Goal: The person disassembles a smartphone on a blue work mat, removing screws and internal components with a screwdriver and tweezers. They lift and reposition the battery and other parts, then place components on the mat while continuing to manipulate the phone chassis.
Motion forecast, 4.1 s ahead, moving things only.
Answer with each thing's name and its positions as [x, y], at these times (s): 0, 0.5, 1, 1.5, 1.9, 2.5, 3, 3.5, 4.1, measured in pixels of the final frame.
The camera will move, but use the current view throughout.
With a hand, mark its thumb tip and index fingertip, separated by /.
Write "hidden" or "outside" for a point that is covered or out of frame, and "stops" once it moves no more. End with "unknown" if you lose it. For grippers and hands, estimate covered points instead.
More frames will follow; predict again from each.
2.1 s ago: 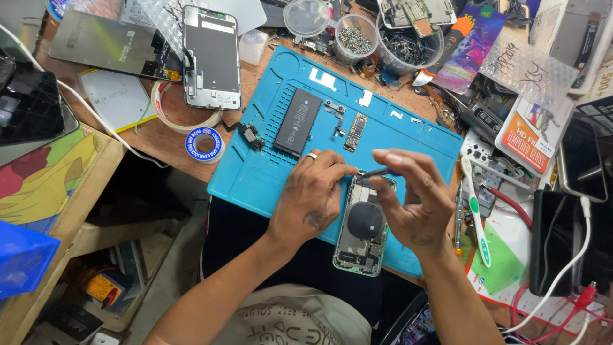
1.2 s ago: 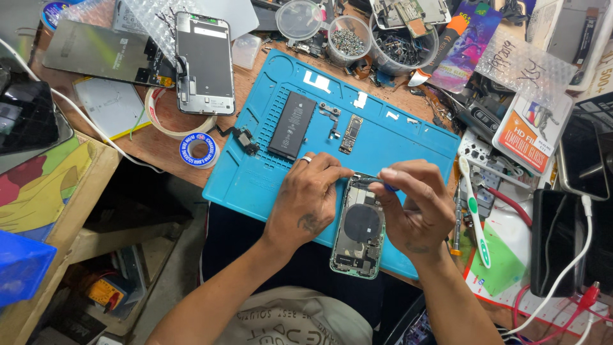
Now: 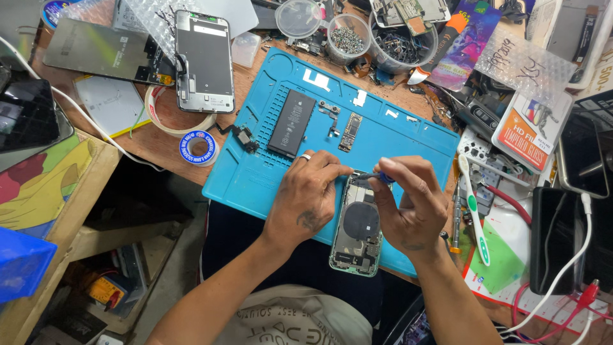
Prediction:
blue-capped screwdriver: [372, 175] [378, 173] [393, 171] [439, 162] [521, 156] [525, 155] [523, 154] [522, 154] [472, 157]
left hand: [330, 181]/[348, 171] [330, 181]/[348, 171] [351, 187]/[351, 174] [359, 183]/[355, 179] [397, 171]/[393, 169] [412, 142]/[411, 138] [411, 145]/[415, 146] [405, 145]/[418, 144] [395, 146]/[395, 147]
right hand: [369, 181]/[382, 162] [373, 180]/[391, 158] [394, 175]/[425, 151] [448, 165]/[489, 149] [532, 162]/[597, 153] [537, 155]/[591, 147] [534, 152]/[589, 145] [534, 151]/[587, 144] [481, 154]/[522, 139]

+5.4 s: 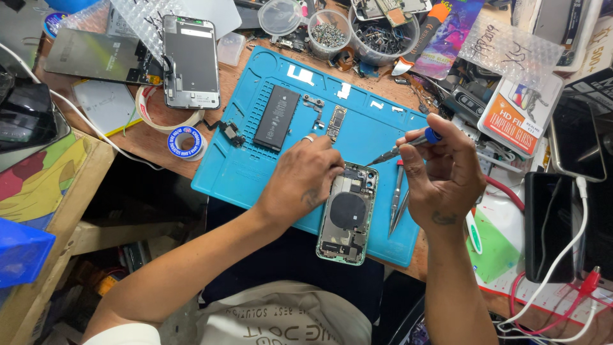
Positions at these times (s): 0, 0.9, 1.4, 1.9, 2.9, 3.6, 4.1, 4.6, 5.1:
blue-capped screwdriver: [403, 149] [374, 147] [393, 146] [400, 146] [487, 133] [475, 136] [481, 135] [475, 134] [476, 135]
left hand: [341, 170]/[338, 172] [325, 166]/[332, 162] [342, 176]/[335, 170] [345, 171]/[337, 171] [385, 138]/[403, 129] [400, 136]/[393, 136] [384, 132]/[390, 134] [399, 138]/[393, 134] [381, 130]/[392, 128]
right hand: [404, 147]/[431, 120] [370, 147]/[391, 119] [397, 141]/[423, 113] [405, 140]/[432, 117] [499, 127]/[545, 116] [488, 129]/[532, 120] stops

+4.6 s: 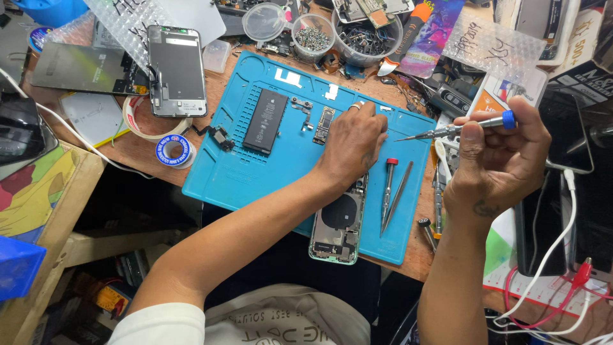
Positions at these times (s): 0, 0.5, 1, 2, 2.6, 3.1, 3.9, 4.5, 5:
blue-capped screwdriver: [456, 129] [457, 130] [450, 134] [372, 186] [363, 188] [362, 187] [367, 183] [373, 169] [354, 188]
left hand: [386, 136]/[379, 133] [367, 129]/[379, 126] [346, 129]/[352, 127] [318, 196]/[328, 155] [318, 196]/[328, 155] [319, 197]/[328, 156] [317, 197]/[327, 158] [317, 195]/[326, 154] [312, 195]/[322, 157]
right hand: [467, 122]/[512, 109] [468, 122]/[510, 110] [464, 126]/[500, 99] [374, 162]/[365, 137] [362, 158]/[350, 141] [362, 157]/[350, 139] [366, 153]/[355, 135] [362, 164]/[363, 139] [329, 181]/[332, 170]

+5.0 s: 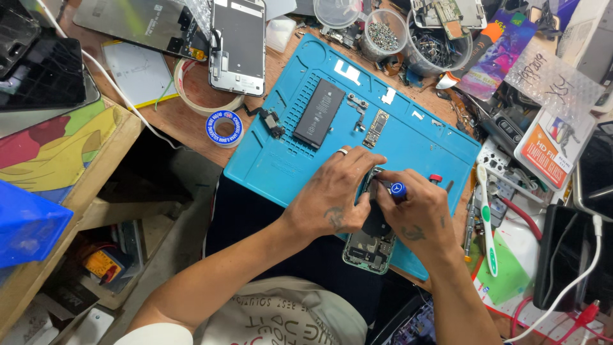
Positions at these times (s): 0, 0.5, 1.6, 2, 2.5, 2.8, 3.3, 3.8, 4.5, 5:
blue-capped screwdriver: [402, 196] [445, 209] [432, 215] [432, 213] [431, 216] [430, 216] [429, 212] [432, 212] [488, 226] [438, 209]
left hand: [362, 197]/[380, 159] [364, 200]/[386, 159] [366, 197]/[385, 162] [364, 195]/[384, 162] [365, 194]/[384, 163] [366, 194]/[384, 164] [365, 194]/[383, 161] [371, 186]/[381, 163] [378, 177]/[374, 169] [384, 179]/[370, 179]
right hand: [377, 184]/[381, 174] [467, 160]/[428, 170] [452, 172]/[433, 177] [451, 173]/[431, 176] [455, 171]/[431, 174] [454, 169]/[433, 174] [450, 171]/[431, 175] [452, 172]/[434, 176] [496, 189]/[464, 184] [416, 207]/[425, 191]

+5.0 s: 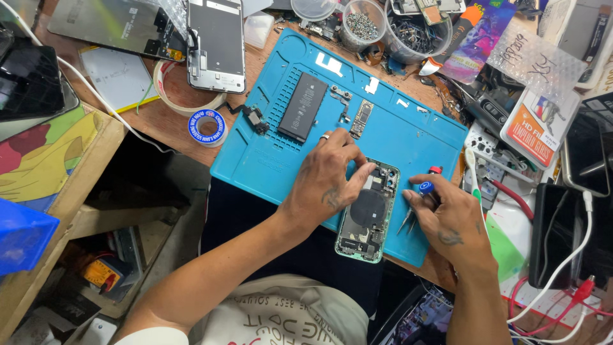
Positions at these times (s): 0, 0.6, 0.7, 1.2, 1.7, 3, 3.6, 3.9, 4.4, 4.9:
open green phone chassis: [368, 211] [367, 212] [366, 212] [366, 210] [366, 211] [365, 209] [365, 209] [370, 209] [384, 218] [383, 220]
blue-capped screwdriver: [427, 196] [407, 199] [407, 202] [408, 208] [411, 205] [424, 196] [473, 186] [510, 180] [497, 168] [475, 171]
left hand: [371, 169]/[357, 171] [368, 166]/[354, 169] [368, 166]/[353, 168] [364, 163]/[352, 166] [365, 165]/[352, 167] [361, 171]/[362, 148] [333, 256]/[358, 226] [351, 266]/[362, 232] [380, 277]/[371, 232] [382, 276]/[372, 231]
right hand: [406, 196]/[414, 180] [380, 196]/[390, 183] [380, 196]/[390, 187] [382, 193]/[391, 188] [384, 191]/[392, 185] [385, 194]/[405, 174] [451, 175]/[442, 166] [557, 177]/[504, 173] [482, 163]/[504, 159] [461, 172]/[525, 161]

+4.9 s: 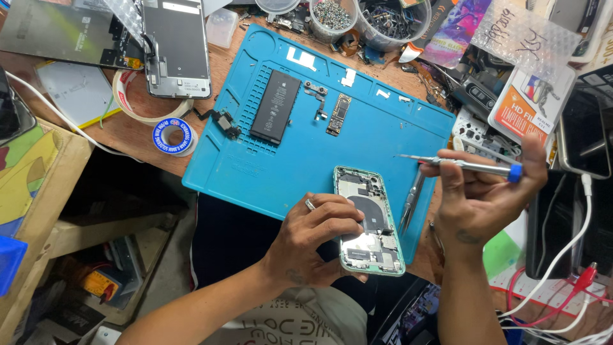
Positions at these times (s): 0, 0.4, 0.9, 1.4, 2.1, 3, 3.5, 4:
open green phone chassis: [369, 221] [371, 221] [379, 212] [375, 216] [368, 219] stops
blue-capped screwdriver: [461, 165] [436, 174] [438, 173] [419, 168] [401, 190] stops
red-capped screwdriver: [413, 195] [413, 195] [413, 195] [413, 195] [413, 195] [417, 190] [435, 194] [420, 174]
left hand: [369, 280]/[357, 234] [373, 279]/[359, 232] [387, 268]/[367, 220] [377, 271]/[360, 225] [365, 274]/[355, 229] stops
right hand: [449, 165]/[517, 149] [419, 178]/[477, 159] [418, 178]/[483, 155] [407, 174]/[429, 137] [423, 166]/[437, 151] [431, 164]/[436, 158] [460, 172]/[458, 160] [437, 168]/[441, 160]

